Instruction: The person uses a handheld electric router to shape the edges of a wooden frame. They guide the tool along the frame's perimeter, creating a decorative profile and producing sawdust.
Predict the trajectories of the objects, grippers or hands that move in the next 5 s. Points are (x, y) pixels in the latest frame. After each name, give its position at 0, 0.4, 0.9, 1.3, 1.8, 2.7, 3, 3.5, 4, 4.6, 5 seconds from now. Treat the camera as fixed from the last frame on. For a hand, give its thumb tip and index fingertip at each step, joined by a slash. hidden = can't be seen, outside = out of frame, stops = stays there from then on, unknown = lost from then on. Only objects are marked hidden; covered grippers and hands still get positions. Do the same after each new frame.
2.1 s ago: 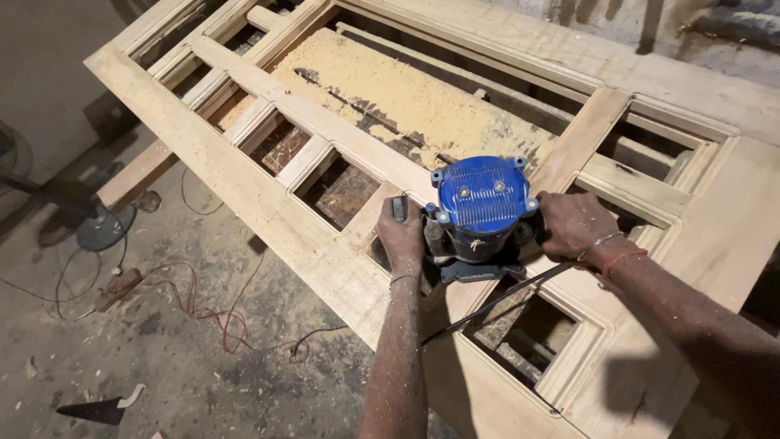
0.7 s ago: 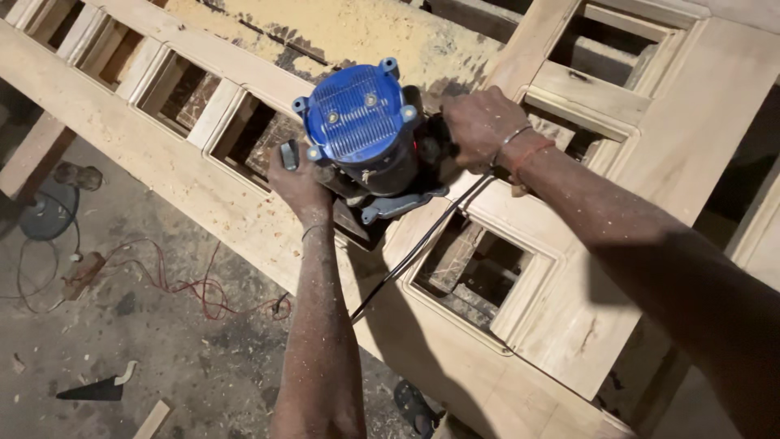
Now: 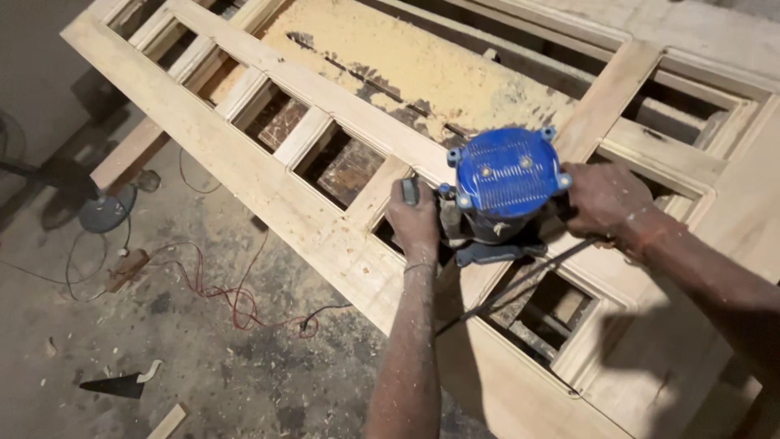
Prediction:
blue and black electric router: (503, 191) (502, 191) (492, 191) (484, 197) (475, 207) (461, 220) (454, 225) (447, 231) (437, 237) (430, 243) (428, 247)
left hand: (423, 180)/(418, 189) (423, 177)/(418, 186) (420, 177)/(413, 186) (414, 182)/(411, 193) (407, 191)/(405, 201) (395, 204)/(394, 215) (391, 209)/(389, 220) (383, 217)/(383, 225) (378, 223)/(378, 231) (373, 229)/(371, 237) (369, 234)/(368, 243)
right hand: (558, 211)/(566, 178) (565, 214)/(573, 188) (574, 217)/(574, 194) (565, 224)/(573, 200) (560, 231)/(564, 207) (511, 239)/(552, 219) (530, 248)/(543, 218) (531, 252)/(535, 223) (526, 260)/(529, 226) (519, 264)/(524, 234) (517, 268)/(520, 238)

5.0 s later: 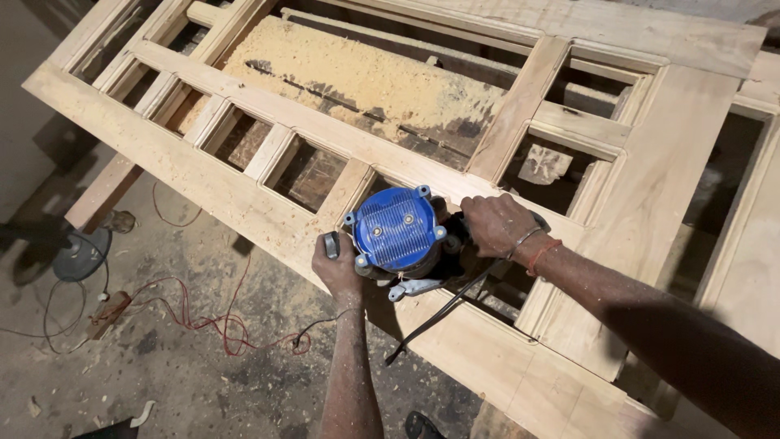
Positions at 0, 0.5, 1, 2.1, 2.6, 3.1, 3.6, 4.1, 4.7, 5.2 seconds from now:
blue and black electric router: (396, 235) (392, 242) (388, 248) (385, 252) (386, 253) (417, 218) (437, 188) (443, 176) (428, 196) (412, 219)
left hand: (342, 232)/(343, 241) (338, 238)/(338, 246) (336, 242)/(336, 251) (333, 245)/(335, 251) (333, 245)/(335, 251) (355, 212)/(357, 220) (373, 184)/(372, 194) (380, 171)/(374, 179) (367, 185)/(366, 195) (353, 210)/(354, 220)
right hand: (477, 243)/(476, 215) (474, 250)/(472, 220) (474, 247)/(471, 226) (469, 262)/(468, 232) (472, 260)/(469, 230) (480, 224)/(492, 198) (511, 196)/(508, 173) (514, 189)/(509, 166) (490, 205)/(502, 186) (487, 230)/(485, 204)

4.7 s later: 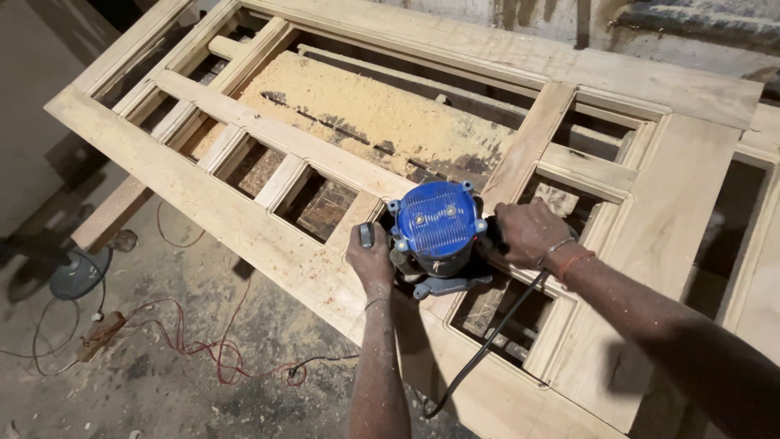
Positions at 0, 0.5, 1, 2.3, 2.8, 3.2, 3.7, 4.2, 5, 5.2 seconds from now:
blue and black electric router: (438, 233) (420, 255) (411, 268) (406, 283) (410, 286) (405, 284) (397, 280) (386, 279) (377, 275) (374, 274)
left hand: (377, 220)/(376, 229) (362, 243)/(362, 254) (353, 258)/(353, 269) (347, 268)/(347, 278) (350, 265)/(350, 273) (346, 263)/(346, 269) (340, 262)/(339, 267) (331, 261)/(330, 270) (321, 266)/(323, 276) (317, 267)/(320, 276)
right hand: (498, 245)/(511, 225) (495, 268)/(493, 242) (485, 281)/(484, 253) (482, 303)/(483, 271) (486, 310)/(489, 280) (483, 305)/(488, 280) (479, 299)/(481, 273) (466, 293)/(472, 268) (459, 282)/(461, 256) (454, 279)/(457, 253)

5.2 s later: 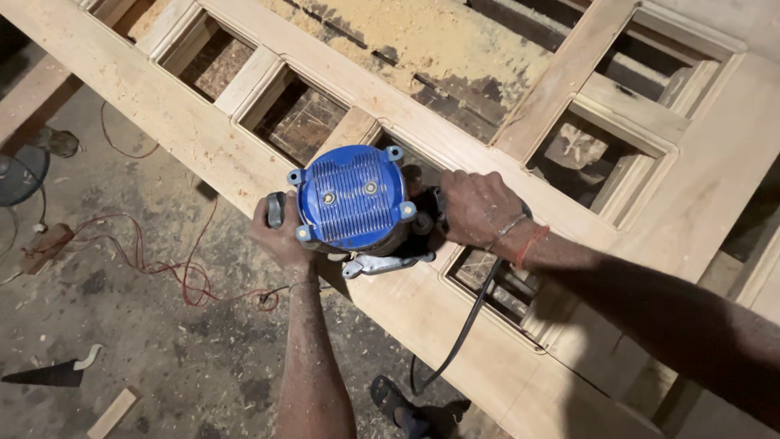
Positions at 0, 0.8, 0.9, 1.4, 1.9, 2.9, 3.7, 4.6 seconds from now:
blue and black electric router: (357, 207) (322, 218) (317, 217) (320, 213) (321, 212) (315, 212) (300, 196) (283, 180)
left hand: (289, 193)/(292, 204) (269, 206)/(260, 213) (268, 208)/(257, 214) (268, 208)/(251, 209) (270, 210)/(250, 207) (267, 228)/(227, 238) (253, 220)/(205, 213) (234, 192)/(239, 199)
right hand: (449, 221)/(456, 192) (438, 213)/(434, 188) (436, 212)/(431, 187) (429, 206)/(422, 179) (429, 203)/(423, 178) (415, 181)/(408, 165) (406, 178)/(397, 155) (392, 171)/(385, 146)

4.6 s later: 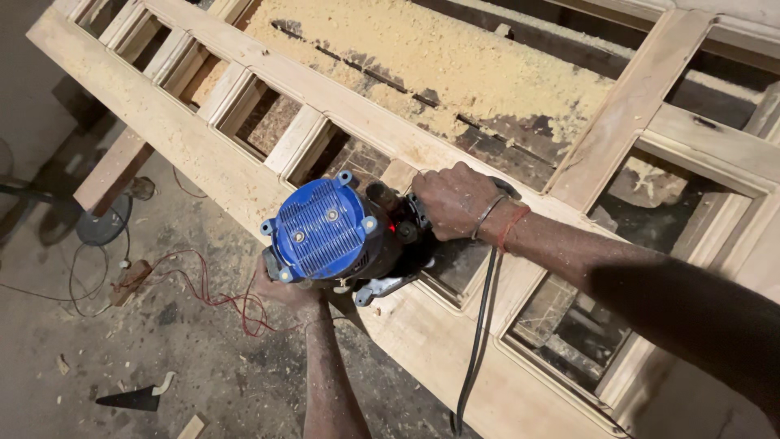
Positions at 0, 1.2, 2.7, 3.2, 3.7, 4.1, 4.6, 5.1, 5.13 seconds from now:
blue and black electric router: (334, 235) (369, 254) (411, 288) (416, 292) (420, 291) (417, 285) (389, 273) (360, 262) (360, 263)
left hand: (288, 254)/(293, 253) (316, 264)/(304, 265) (352, 298)/(344, 301) (356, 305)/(353, 311) (357, 309)/(360, 313) (350, 298)/(358, 305) (325, 290)/(330, 297) (314, 288)/(276, 283) (315, 286)/(272, 284)
right hand: (443, 218)/(435, 193) (468, 227)/(463, 215) (512, 252)/(505, 236) (514, 254)/(505, 235) (518, 252)/(506, 234) (516, 253)/(509, 235) (491, 240)/(482, 221) (463, 224)/(461, 215) (463, 225)/(461, 215)

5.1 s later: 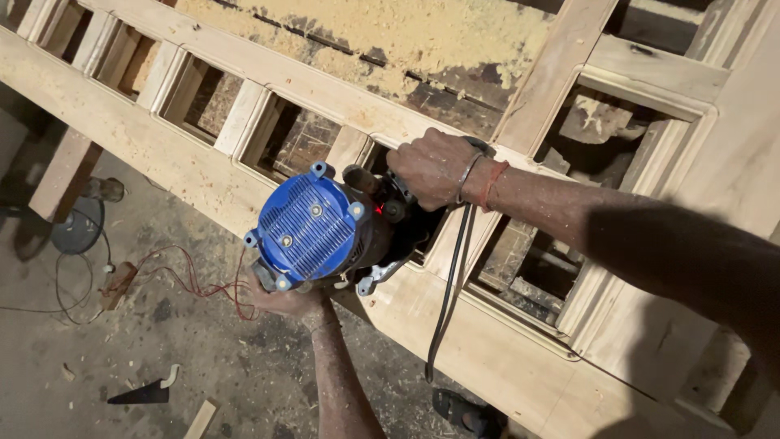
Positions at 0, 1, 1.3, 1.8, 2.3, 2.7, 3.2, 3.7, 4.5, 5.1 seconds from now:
blue and black electric router: (324, 232) (287, 216) (284, 216) (292, 208) (302, 198) (311, 190) (315, 179) (323, 171) (326, 154) (331, 141)
left hand: (282, 260)/(242, 264) (247, 241)/(246, 247) (253, 240)/(246, 244) (252, 233)/(251, 243) (257, 221)/(242, 227) (247, 204)/(233, 220) (261, 199)/(248, 209) (266, 194)/(266, 198) (265, 179)/(272, 185) (269, 167)/(276, 171)
right hand: (421, 182)/(418, 172) (391, 169)/(384, 156) (388, 170)/(381, 156) (395, 166)/(386, 151) (404, 162)/(391, 143) (410, 154)/(397, 135) (412, 147)/(400, 129) (420, 137)/(408, 124) (434, 126)/(418, 112) (443, 122)/(426, 101)

